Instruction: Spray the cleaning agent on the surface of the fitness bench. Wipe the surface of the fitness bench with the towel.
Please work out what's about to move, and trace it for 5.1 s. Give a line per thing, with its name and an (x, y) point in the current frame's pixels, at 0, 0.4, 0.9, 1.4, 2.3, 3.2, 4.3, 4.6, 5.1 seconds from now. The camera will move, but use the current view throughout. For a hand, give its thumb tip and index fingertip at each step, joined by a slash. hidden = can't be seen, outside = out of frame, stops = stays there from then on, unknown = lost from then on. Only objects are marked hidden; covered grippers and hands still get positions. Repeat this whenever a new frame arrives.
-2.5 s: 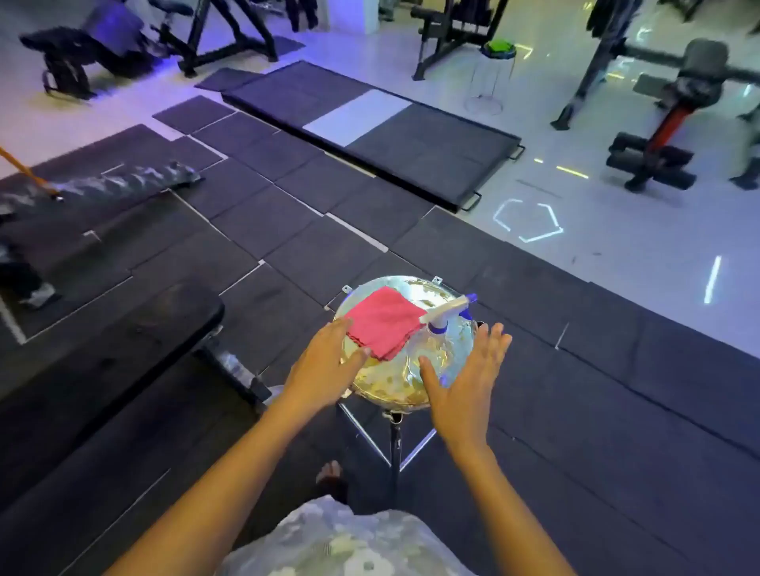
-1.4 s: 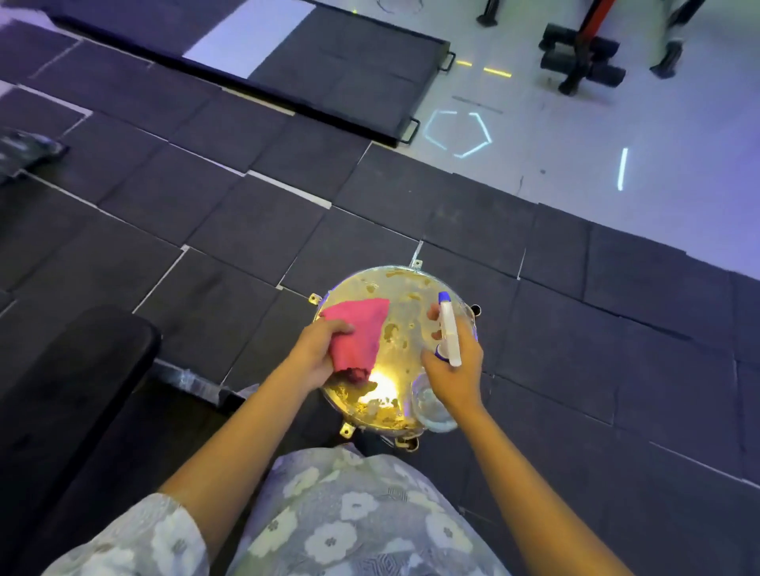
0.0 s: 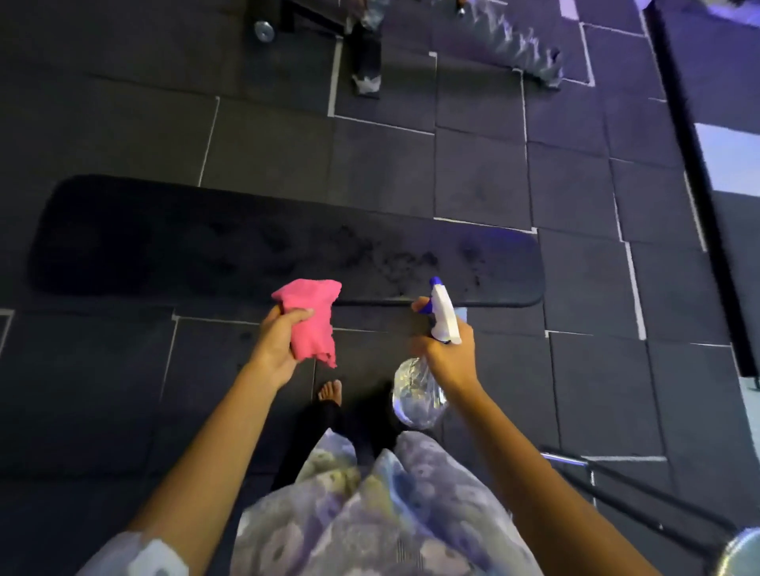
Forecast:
pink towel: (310, 316) (332, 277) (316, 250) (309, 254) (309, 254) (315, 250) (317, 259) (320, 262) (390, 270)
clear spray bottle with white and blue trigger: (427, 362) (410, 303) (412, 276) (418, 278) (493, 324) (398, 238) (358, 197) stops
left hand: (312, 317)/(309, 301) (329, 267)/(327, 252) (319, 257)/(301, 244) (387, 257)/(379, 237) (446, 287)/(450, 269) (346, 256)/(340, 242) (305, 260)/(286, 253) (317, 268)/(308, 272) (384, 261)/(380, 260)
right hand: (420, 346)/(413, 311) (402, 293)/(393, 267) (396, 266)/(391, 255) (406, 261)/(399, 262) (483, 305)/(478, 300) (391, 239)/(387, 211) (345, 247)/(365, 240) (339, 259)/(345, 260) (411, 269)/(416, 265)

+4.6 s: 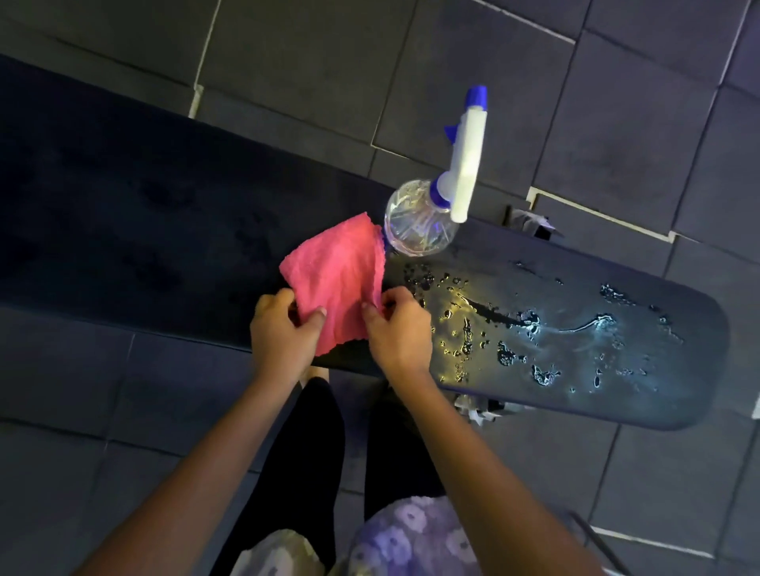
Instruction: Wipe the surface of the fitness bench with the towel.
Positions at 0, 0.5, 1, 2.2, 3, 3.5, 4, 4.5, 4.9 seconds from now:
pink towel: (337, 280) (454, 340) (482, 293) (545, 300) (530, 276) (687, 315) (622, 303) (679, 382) (651, 338)
left hand: (323, 310)/(305, 314) (450, 348)/(443, 338) (441, 315)/(435, 289) (467, 328)/(467, 288) (482, 317)/(476, 278) (548, 327)/(542, 288) (572, 340)/(573, 301) (583, 341)/(584, 300) (580, 341)/(583, 300)
right hand: (367, 300)/(377, 300) (495, 358)/(507, 356) (526, 338)/(547, 328) (546, 300)/(566, 264) (523, 285)/(535, 245) (712, 323)/(706, 281) (613, 302)/(628, 272) (673, 374)/(696, 360) (648, 336)/(669, 310)

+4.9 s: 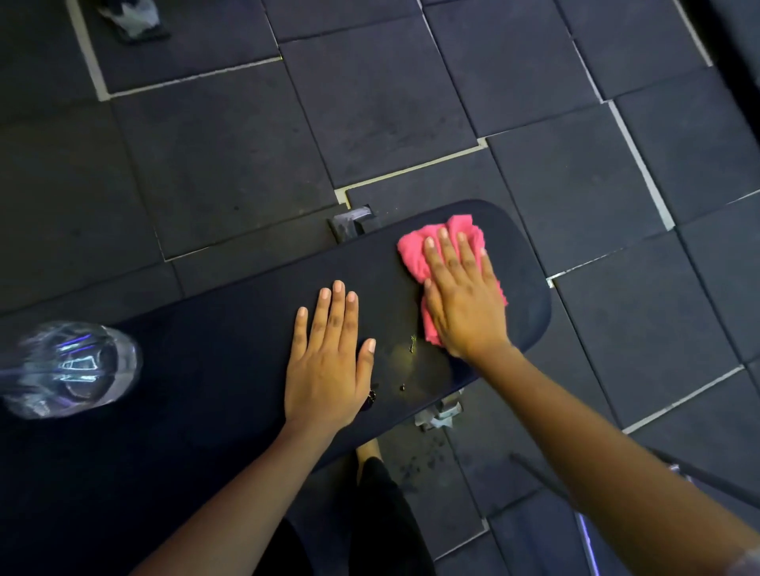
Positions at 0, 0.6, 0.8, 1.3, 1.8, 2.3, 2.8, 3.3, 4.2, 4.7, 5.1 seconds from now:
pink towel: (449, 273) (478, 311) (499, 268) (461, 325) (470, 327) (471, 297) (414, 301) (366, 312) (374, 345) (335, 302) (297, 404)
left hand: (365, 339)/(345, 295) (365, 340)/(343, 296) (367, 340)/(345, 296) (367, 341)/(345, 296) (367, 342)/(345, 297) (350, 358)/(335, 311) (272, 415)/(259, 363) (266, 411)/(256, 361) (237, 431)/(231, 380) (221, 446)/(215, 394) (209, 443)/(192, 393)
right hand: (429, 282)/(433, 242) (451, 310)/(464, 279) (483, 268)/(495, 236) (420, 332)/(427, 294) (444, 331)/(459, 294) (448, 295)/(457, 256) (395, 309)/(394, 266) (343, 323)/(336, 280) (338, 355)/(354, 307) (312, 313)/(309, 272) (271, 438)/(264, 397)

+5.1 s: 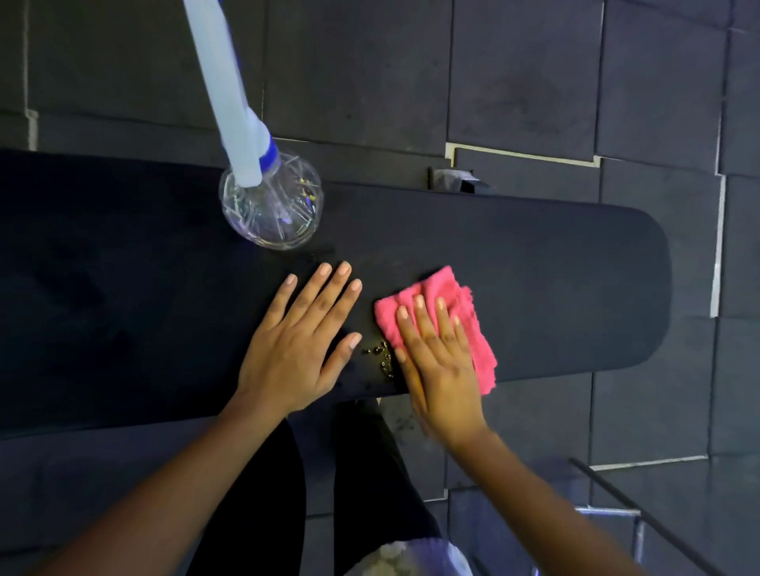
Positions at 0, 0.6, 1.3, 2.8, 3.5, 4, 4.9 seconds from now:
pink towel: (437, 328) (431, 313) (408, 359) (405, 280) (357, 334) (373, 296) (349, 274)
clear spray bottle with white and blue trigger: (262, 166) (262, 166) (262, 166) (262, 166) (262, 166) (269, 164) (161, 101)
left hand: (351, 329)/(349, 277) (348, 326)/(342, 276) (334, 333)/(335, 286) (266, 338)/(257, 281) (253, 329)/(252, 285) (288, 245)/(231, 126) (230, 212)/(177, 121)
right hand: (402, 348)/(403, 309) (396, 321)/(403, 280) (377, 372)/(387, 331) (354, 287)/(391, 234) (321, 361)/(340, 303) (339, 282)/(369, 238) (303, 280)/(326, 221)

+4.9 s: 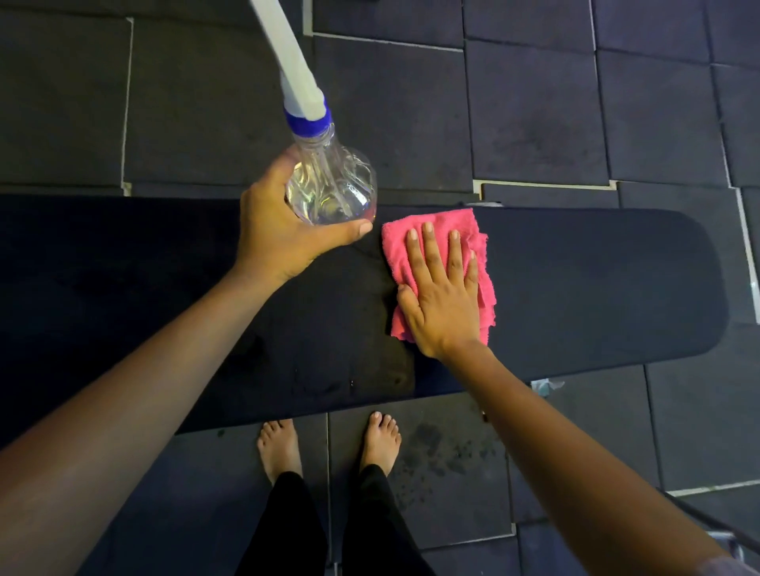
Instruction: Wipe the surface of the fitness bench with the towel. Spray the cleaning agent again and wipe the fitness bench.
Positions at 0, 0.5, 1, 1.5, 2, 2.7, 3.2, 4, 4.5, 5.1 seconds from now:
pink towel: (441, 276) (388, 291) (397, 286) (432, 341) (432, 338) (395, 336) (341, 334) (399, 338) (393, 337) (389, 344)
clear spray bottle with white and blue trigger: (318, 145) (307, 165) (311, 190) (341, 191) (367, 192) stops
left hand: (369, 220)/(322, 159) (356, 233)/(315, 174) (362, 255)/(318, 194) unknown
right hand: (404, 282)/(415, 235) (361, 322)/(351, 269) (366, 305)/(369, 251) (401, 359)/(423, 307) (399, 353)/(415, 302) (371, 358)/(373, 302) (310, 360)/(304, 303) (375, 351)/(383, 297) (348, 343)/(364, 308) (346, 199)/(377, 166)

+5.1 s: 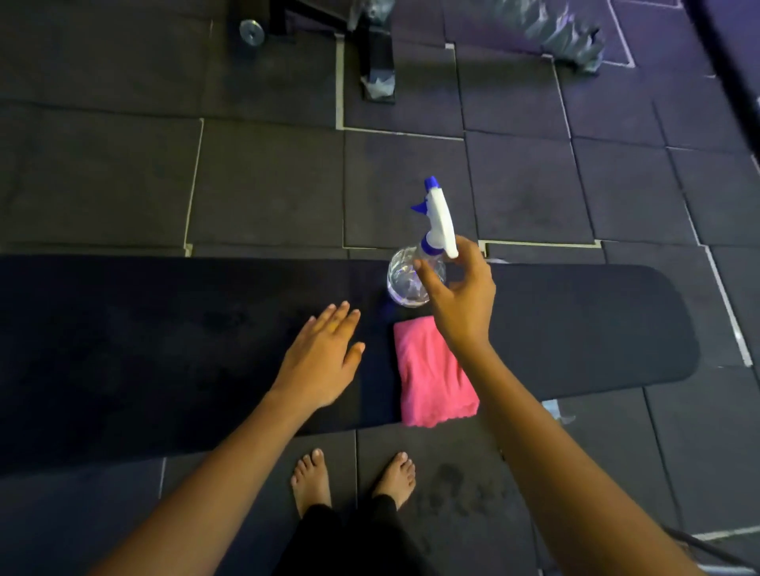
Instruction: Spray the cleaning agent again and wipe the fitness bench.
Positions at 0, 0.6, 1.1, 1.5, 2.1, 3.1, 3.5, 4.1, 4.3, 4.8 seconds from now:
clear spray bottle with white and blue trigger: (422, 257) (390, 256) (379, 250) (398, 346) (284, 375) (241, 440) (323, 473) (402, 369) (421, 297) (423, 255)
left hand: (361, 339)/(354, 301) (330, 363)/(328, 326) (326, 367)/(323, 330) (309, 347)/(310, 311) (198, 316)/(201, 283) (102, 415)/(94, 377) (220, 378)/(226, 339) (308, 344)/(308, 309) (329, 328)/(331, 298) (345, 340)/(347, 308)
right hand: (418, 260)/(439, 239) (374, 268)/(381, 214) (359, 245)/(359, 202) (361, 288)/(350, 281) (239, 322)/(230, 308) (167, 392)/(170, 377) (261, 418)/(261, 411) (385, 348)/(374, 322) (411, 281)/(408, 241) (416, 238)/(424, 201)

